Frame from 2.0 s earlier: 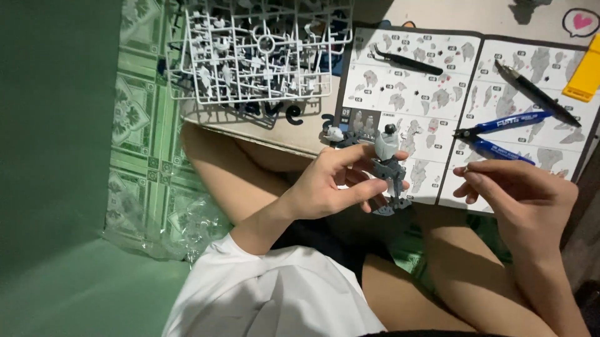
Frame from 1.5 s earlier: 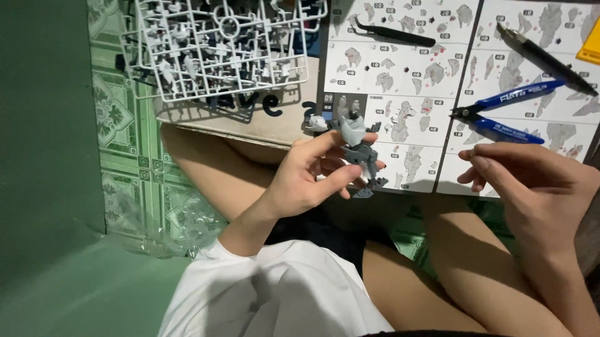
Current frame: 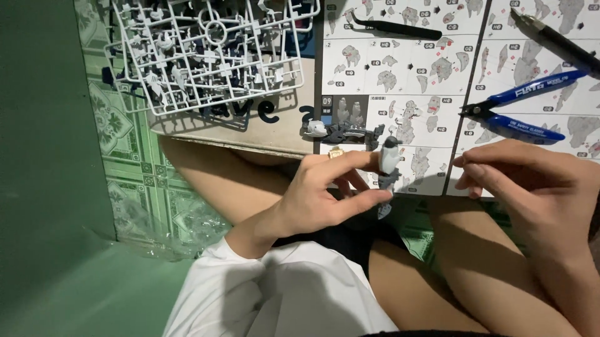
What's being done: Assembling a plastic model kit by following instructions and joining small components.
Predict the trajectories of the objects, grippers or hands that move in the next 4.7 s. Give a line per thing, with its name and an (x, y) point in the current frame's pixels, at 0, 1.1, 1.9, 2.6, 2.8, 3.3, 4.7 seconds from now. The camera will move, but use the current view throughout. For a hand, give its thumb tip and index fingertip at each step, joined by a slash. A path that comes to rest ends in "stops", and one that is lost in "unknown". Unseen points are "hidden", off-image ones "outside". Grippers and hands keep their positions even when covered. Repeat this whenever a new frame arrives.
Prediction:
gray and white model robot leg: (388, 173) (411, 177) (385, 164) (399, 168) (383, 162) (347, 144) (365, 154)
tiny white plastic part: (464, 161) (486, 172) (482, 159) (506, 170) (502, 168) (489, 157) (457, 161)
left hand: (382, 197)/(385, 163) (401, 203)/(407, 158) (377, 179)/(385, 156) (390, 185)/(404, 157) (375, 177)/(393, 145) (343, 160)/(357, 126) (364, 176)/(370, 143)
right hand: (476, 164)/(469, 153) (495, 174)/(488, 170) (491, 164)/(486, 155) (517, 172)/(509, 166) (515, 168)/(507, 165) (499, 160)/(488, 154) (472, 159)/(464, 155)

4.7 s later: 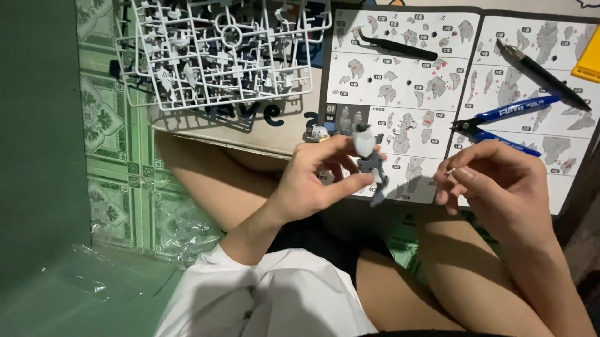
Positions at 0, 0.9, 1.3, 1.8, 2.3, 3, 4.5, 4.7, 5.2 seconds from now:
gray and white model robot leg: (369, 161) (427, 166) (448, 172) (465, 193) (469, 197) (464, 199) (344, 143) (322, 143) (327, 147)
tiny white plastic part: (449, 173) (472, 182) (461, 187) (469, 196) hidden hidden (457, 152) (450, 151) (436, 147)
left hand: (368, 182)/(374, 152) (422, 191)/(418, 144) (432, 201)/(440, 161) (455, 216)/(461, 185) (455, 221)/(462, 187) (450, 223)/(455, 188) (337, 155)/(366, 134) (322, 154)/(339, 133) (328, 159)/(345, 138)
right hand: (463, 171)/(455, 168) (486, 180)/(480, 175) (476, 192)/(471, 183) (483, 197)/(478, 188) (486, 204)/(481, 196) (502, 208)/(495, 205) (464, 156)/(462, 148) (460, 155)/(457, 148) (444, 156)/(440, 142)

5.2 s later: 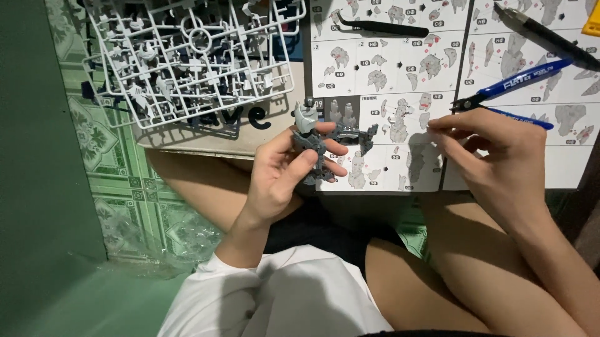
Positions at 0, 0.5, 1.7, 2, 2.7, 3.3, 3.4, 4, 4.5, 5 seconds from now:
gray and white model robot leg: (310, 141) (362, 162) (418, 169) (419, 169) (422, 177) (425, 171) (426, 171) (428, 168) (432, 170) (435, 173)
tiny white plastic part: (429, 126) (473, 169) (443, 157) (443, 164) (449, 163) (441, 173) (442, 174) (438, 177) (439, 179) (442, 180)
left hand: (312, 154)/(329, 129) (361, 177)/(384, 151) (416, 193)/(428, 158) (415, 190)/(431, 154) (419, 200)/(437, 162) (415, 196)/(422, 157) (417, 197)/(420, 156) (421, 196)/(422, 156) (419, 194)/(426, 151) (426, 196)/(435, 153)
right hand: (439, 135)/(433, 121) (485, 168)/(480, 168) (459, 169)/(453, 146) (455, 170)/(452, 151) (463, 169)/(451, 156) (451, 182)/(455, 161) (450, 181)/(457, 162) (453, 181)/(453, 162) (450, 177)/(455, 161) (453, 180)/(461, 164)

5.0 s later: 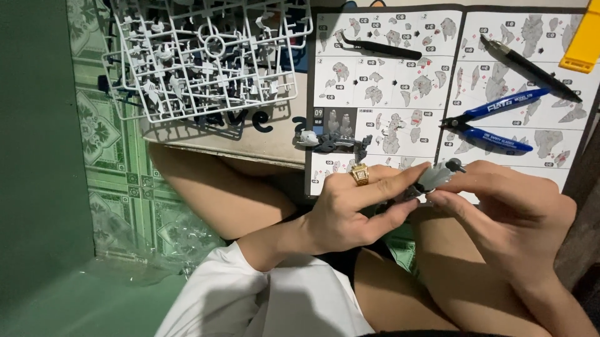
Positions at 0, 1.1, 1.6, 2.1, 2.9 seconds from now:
gray and white model robot leg: (422, 185) (423, 172) (423, 184) (430, 192) (428, 178)
tiny white plastic part: (428, 193) (430, 177) (426, 192) (430, 191) (437, 190)
left hand: (413, 205)/(421, 166) (410, 194)/(428, 161) (405, 206)/(425, 174) (411, 215)/(433, 175) (416, 203)/(432, 168)
right hand: (438, 193)/(446, 179) (442, 182)/(437, 178) (438, 196)/(436, 191) (446, 205)/(446, 197) (454, 191)/(452, 177)

